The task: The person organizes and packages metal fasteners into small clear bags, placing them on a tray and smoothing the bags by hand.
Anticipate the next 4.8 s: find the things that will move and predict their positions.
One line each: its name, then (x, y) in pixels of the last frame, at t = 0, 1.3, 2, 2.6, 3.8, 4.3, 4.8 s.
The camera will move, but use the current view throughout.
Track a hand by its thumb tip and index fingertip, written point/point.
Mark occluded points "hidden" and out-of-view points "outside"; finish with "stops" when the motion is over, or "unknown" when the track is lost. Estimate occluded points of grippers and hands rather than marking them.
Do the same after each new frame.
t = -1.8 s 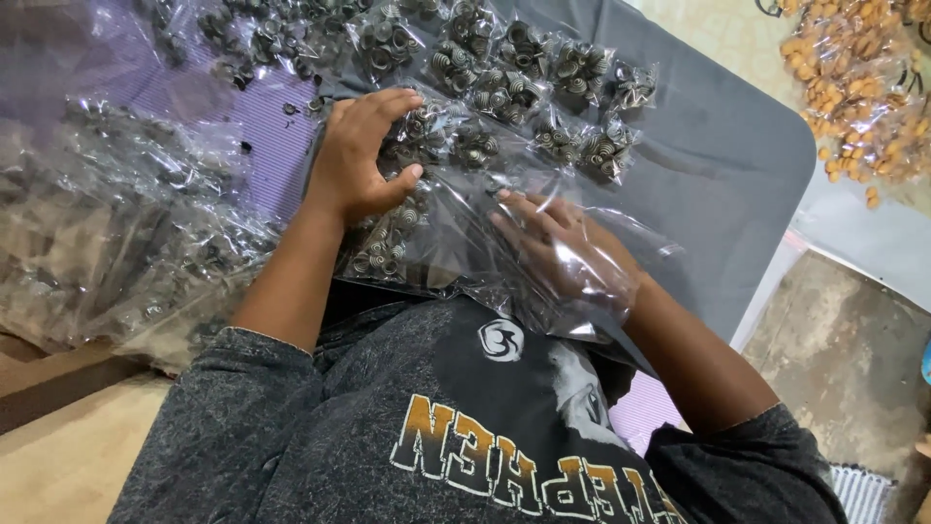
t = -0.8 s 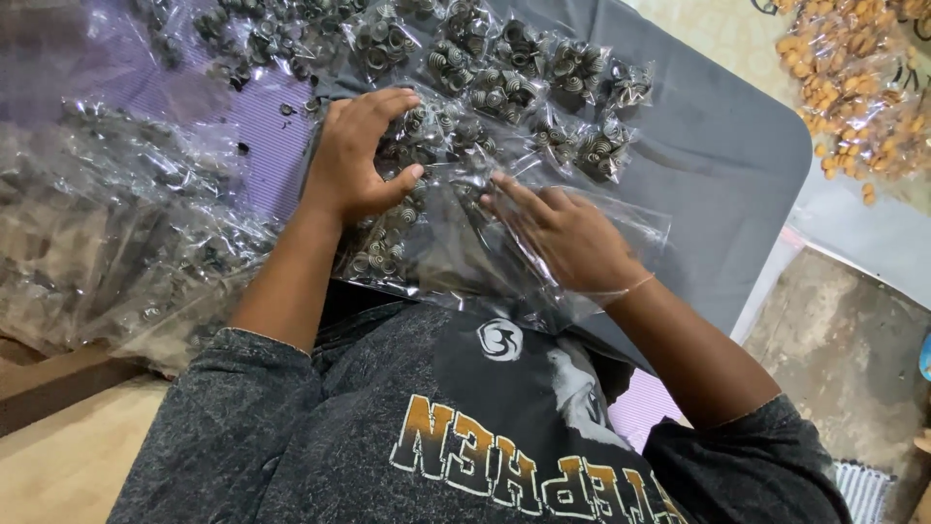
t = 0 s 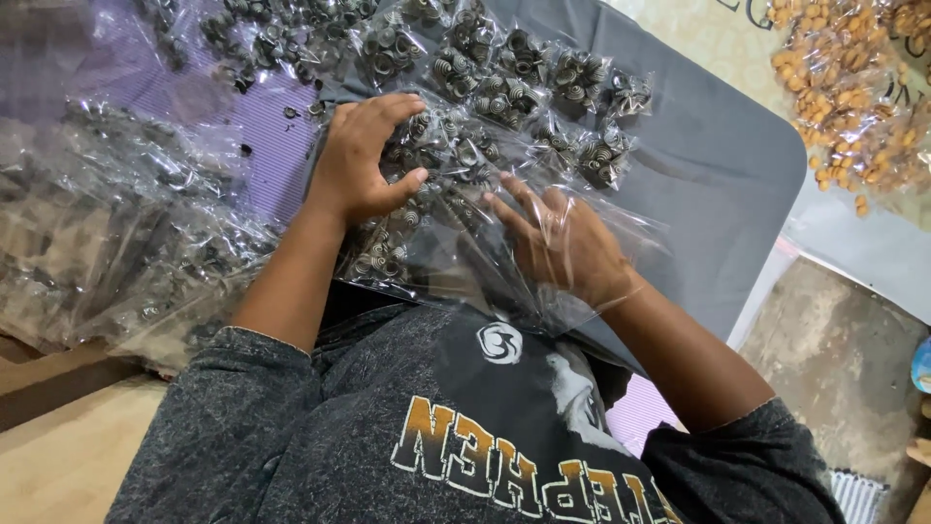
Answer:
large clear bag filled with packets: (487, 226) (495, 231) (497, 229) (500, 233) (525, 240) (517, 236) (503, 240)
small packet of metal fasteners: (601, 156) (601, 156) (601, 156) (601, 156) (638, 286) (605, 261) (558, 268)
right hand: (512, 227)/(483, 198) (517, 288)/(505, 219) (572, 284)/(553, 254) (644, 185)/(645, 168) (637, 307)/(650, 286) (602, 284)/(592, 266) (556, 294)/(535, 272)

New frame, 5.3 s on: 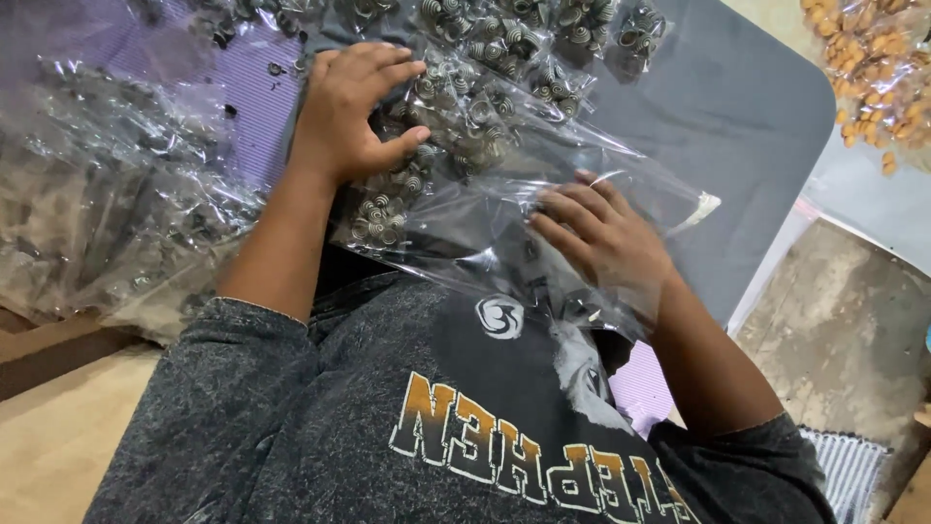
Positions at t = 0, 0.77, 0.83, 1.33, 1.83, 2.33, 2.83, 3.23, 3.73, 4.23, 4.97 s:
small packet of metal fasteners: (550, 213) (501, 208) (493, 202) (463, 193) (456, 191) (445, 193) (445, 182) stops
small packet of metal fasteners: (640, 33) (640, 33) (640, 33) (640, 33) (640, 33) (640, 33) (640, 33) (640, 33) (660, 32) (716, 266) (586, 262)
right hand: (548, 233)/(530, 218) (523, 242)/(496, 220) (517, 248)/(486, 220) (503, 266)/(470, 210) (543, 176)/(501, 171) (483, 247)/(462, 206) (609, 304)/(585, 272) (696, 108)/(688, 127) (646, 48)/(675, 47) (717, 278)/(738, 247) (595, 264)/(591, 242)

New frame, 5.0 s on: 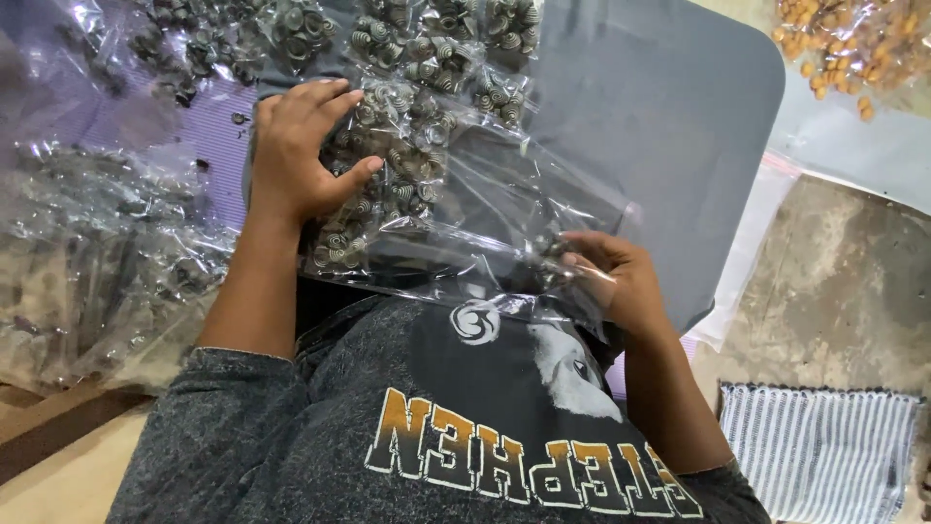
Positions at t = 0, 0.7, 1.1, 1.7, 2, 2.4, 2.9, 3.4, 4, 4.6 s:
large clear bag filled with packets: (454, 204) (501, 215) (519, 213) (532, 202) (527, 189) (526, 192) (518, 186) (507, 189) (504, 191) (526, 193)
small packet of metal fasteners: (554, 259) (581, 243) (595, 252) (597, 218) (596, 211) (554, 220) (513, 230) (483, 240) (462, 231) hidden
left hand: (377, 160)/(359, 95) (378, 173)/(363, 99) (483, 236)/(470, 144) (503, 201)/(494, 113) (505, 177)/(505, 93) (470, 230)/(464, 136) (467, 252)/(440, 149) (467, 266)/(444, 154) (465, 269)/(444, 154) (481, 272)/(501, 247)
right hand: (564, 260)/(559, 238) (608, 292)/(623, 192) (582, 306)/(612, 223) (599, 266)/(597, 221) (599, 255)/(601, 223) (573, 273)/(564, 235) (547, 276)/(527, 238) (519, 279)/(499, 252) (515, 271)/(479, 244) (685, 231)/(719, 227)

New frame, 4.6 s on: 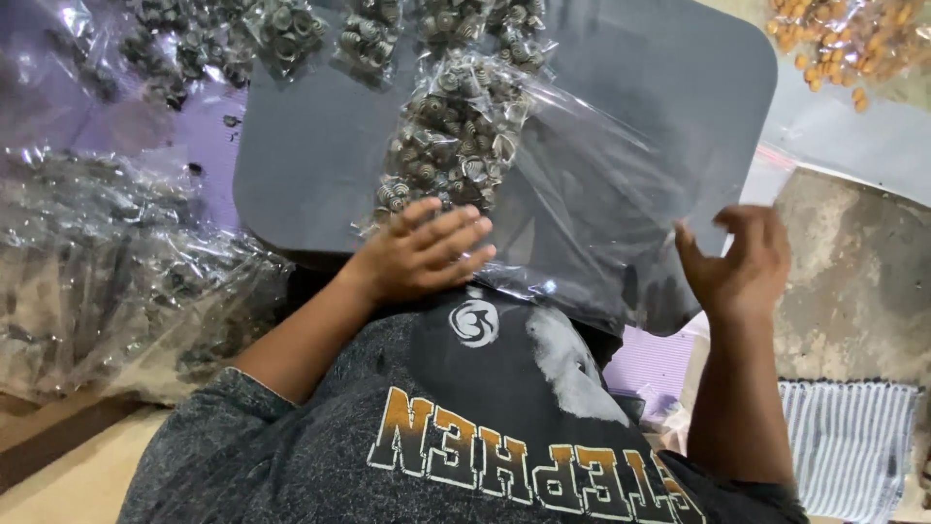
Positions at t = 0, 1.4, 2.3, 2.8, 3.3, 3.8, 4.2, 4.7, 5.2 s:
large clear bag filled with packets: (516, 189) (597, 196) (556, 229) (562, 201) (563, 200) (561, 197) (562, 191) stops
left hand: (473, 269)/(492, 244) (519, 187)/(528, 183) (473, 260)/(486, 249) (473, 229)/(453, 254) (473, 215)/(440, 245) (476, 223)/(449, 250) (471, 218)/(460, 184) (488, 238)/(487, 203) (482, 254)/(478, 213)
right hand: (678, 224)/(711, 219) (731, 379)/(708, 371) (625, 291)/(618, 281) (636, 269)/(631, 264) (650, 273)/(659, 265) (666, 194)/(690, 219) (653, 226)/(673, 219) (648, 198)/(660, 199) (629, 278)/(655, 262)

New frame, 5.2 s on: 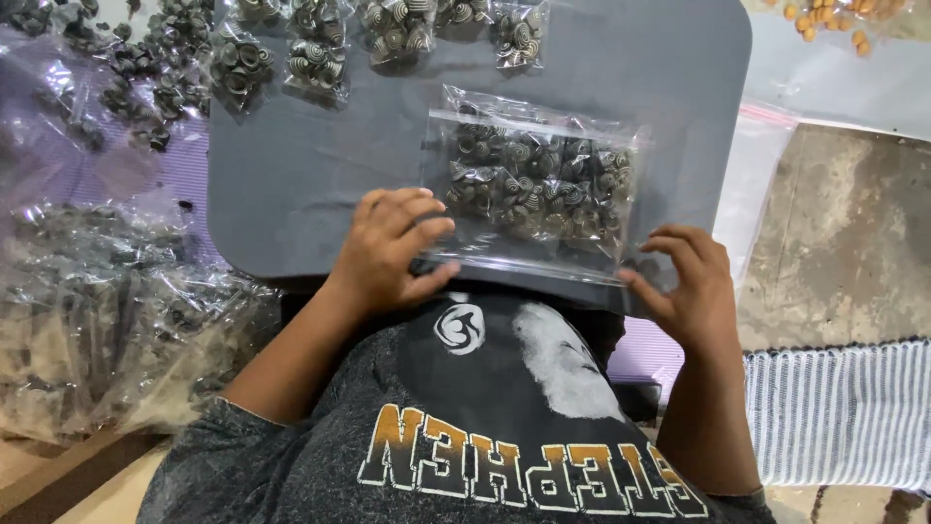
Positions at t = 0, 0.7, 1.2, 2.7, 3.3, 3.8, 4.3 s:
large clear bag filled with packets: (534, 186) (531, 194) (591, 179) (611, 63) stops
empty clear plastic bag: hidden hidden hidden hidden (733, 180) (733, 180) (714, 178)
left hand: (460, 263)/(451, 222) (466, 118)/(458, 110) (511, 82)/(502, 97) (516, 209)/(513, 166) (517, 221)/(514, 178) (509, 231)/(500, 185) (513, 230)/(505, 183)
right hand: (620, 268)/(645, 248) (627, 152)/(637, 140) (718, 143)/(721, 147) (766, 84)/(794, 52) (723, 104)/(737, 90) (723, 107)/(720, 110) (730, 125)/(727, 110)

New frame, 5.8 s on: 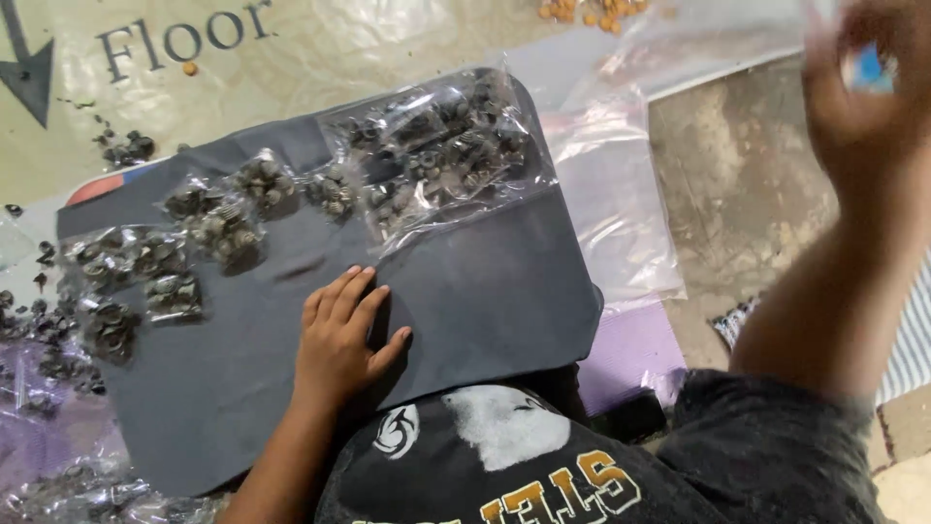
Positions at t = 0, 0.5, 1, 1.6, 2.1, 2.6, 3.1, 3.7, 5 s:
empty clear plastic bag: (713, 51) (608, 228) (478, 448) (200, 500) (307, 381) (325, 381) (329, 359) (292, 361) (359, 380)
empty clear plastic bag: hidden hidden (570, 373) (480, 328) (644, 216) (721, 235) (648, 209) (617, 218) (617, 218)
left hand: (406, 326)/(385, 291) (422, 399)/(386, 312) (411, 495)/(414, 452) (171, 470)/(159, 488) (243, 481)/(216, 501) (248, 454)/(241, 431) (243, 454)/(240, 431) (197, 467)/(199, 448) (242, 465)/(233, 440)

